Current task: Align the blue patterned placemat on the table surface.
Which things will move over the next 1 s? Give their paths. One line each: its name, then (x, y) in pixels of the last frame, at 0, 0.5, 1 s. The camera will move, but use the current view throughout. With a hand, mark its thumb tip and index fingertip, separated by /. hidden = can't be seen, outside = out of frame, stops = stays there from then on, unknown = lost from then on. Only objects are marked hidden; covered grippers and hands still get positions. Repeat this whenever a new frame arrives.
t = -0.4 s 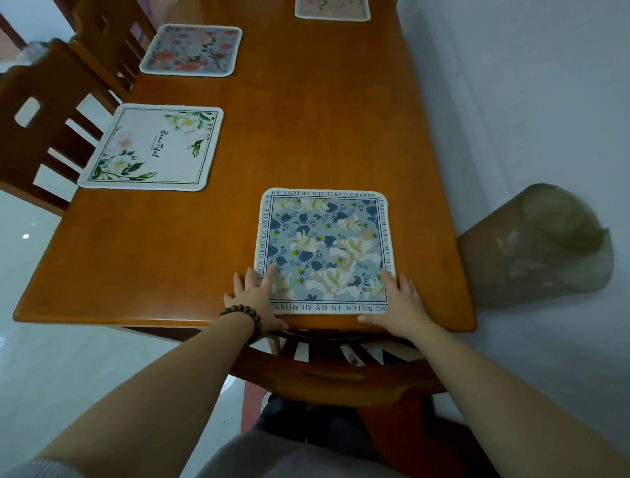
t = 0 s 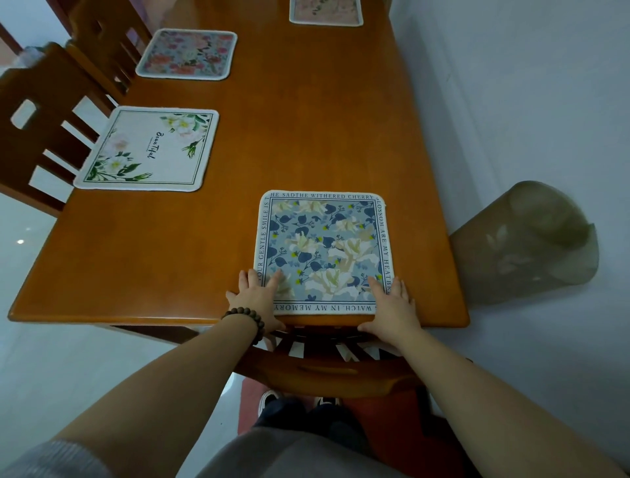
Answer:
left hand: (287, 325)/(279, 267) (286, 325)/(278, 280) (286, 316)/(276, 273)

